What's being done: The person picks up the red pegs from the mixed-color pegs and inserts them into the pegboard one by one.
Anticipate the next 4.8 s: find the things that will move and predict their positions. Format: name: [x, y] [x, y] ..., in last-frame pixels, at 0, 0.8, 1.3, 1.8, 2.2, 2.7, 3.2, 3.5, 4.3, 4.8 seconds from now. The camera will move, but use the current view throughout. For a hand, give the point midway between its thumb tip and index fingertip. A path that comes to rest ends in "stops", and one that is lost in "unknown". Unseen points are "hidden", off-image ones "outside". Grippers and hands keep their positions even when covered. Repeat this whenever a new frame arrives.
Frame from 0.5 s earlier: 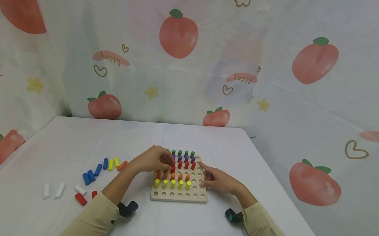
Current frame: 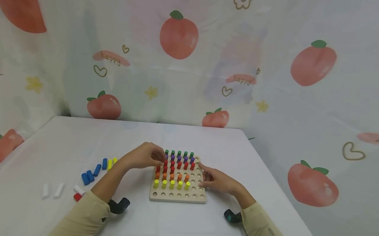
red wooden peg: [78, 197] [78, 197] [78, 197] [78, 197] [82, 201] [82, 199] [81, 199] [83, 193] [89, 180] [104, 170]
left hand: [171, 162] [136, 168] [120, 185] [105, 192] [98, 197] [96, 197] [94, 197] [95, 193] [100, 181] [113, 173]

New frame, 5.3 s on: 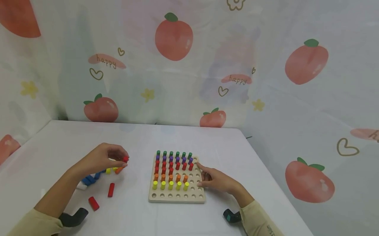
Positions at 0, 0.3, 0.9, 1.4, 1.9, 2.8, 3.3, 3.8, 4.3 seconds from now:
red wooden peg: [126, 159] [133, 157] [149, 157] [159, 157] [166, 159] [177, 162] [178, 166] stops
left hand: [134, 162] [142, 160] [158, 159] [168, 160] [175, 161] [185, 163] [187, 168] stops

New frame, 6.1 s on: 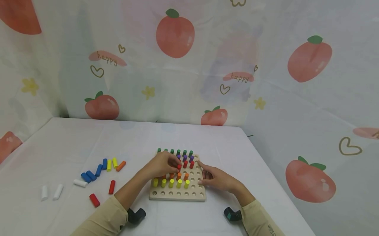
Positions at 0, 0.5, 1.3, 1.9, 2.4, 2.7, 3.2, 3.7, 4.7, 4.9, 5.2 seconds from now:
left hand: [187, 168] [187, 168] [187, 169] [182, 168] [169, 166] [161, 167] [142, 175] [132, 182] [120, 184] stops

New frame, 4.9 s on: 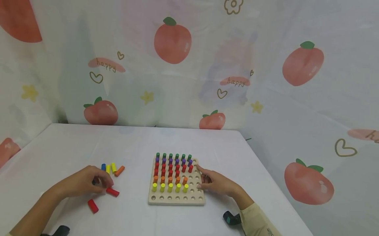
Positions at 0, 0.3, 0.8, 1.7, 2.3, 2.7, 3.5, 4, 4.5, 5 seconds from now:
red wooden peg: [113, 192] [113, 192] [113, 192] [112, 188] [113, 189] [114, 185] [135, 168] [151, 166] [166, 164] [177, 164]
left hand: [118, 189] [119, 189] [119, 190] [121, 184] [122, 191] [125, 187] [145, 172] [160, 170] [176, 168] [186, 167]

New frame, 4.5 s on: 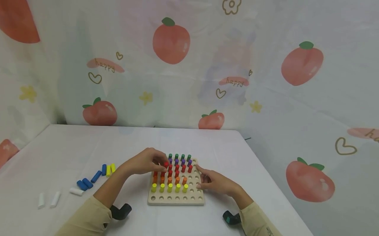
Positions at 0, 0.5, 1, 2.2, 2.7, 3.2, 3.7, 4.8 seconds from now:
red wooden peg: [166, 164] [176, 164] [182, 165] [184, 170] stops
left hand: [175, 168] [185, 166] [191, 167] [193, 172] stops

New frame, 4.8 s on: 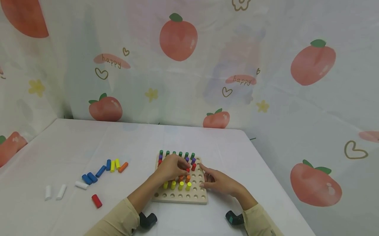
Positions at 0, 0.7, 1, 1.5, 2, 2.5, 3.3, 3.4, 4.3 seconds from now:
left hand: [196, 172] [191, 170] [182, 168] [162, 170] [135, 181] [117, 196] [106, 200] [105, 200] [102, 199]

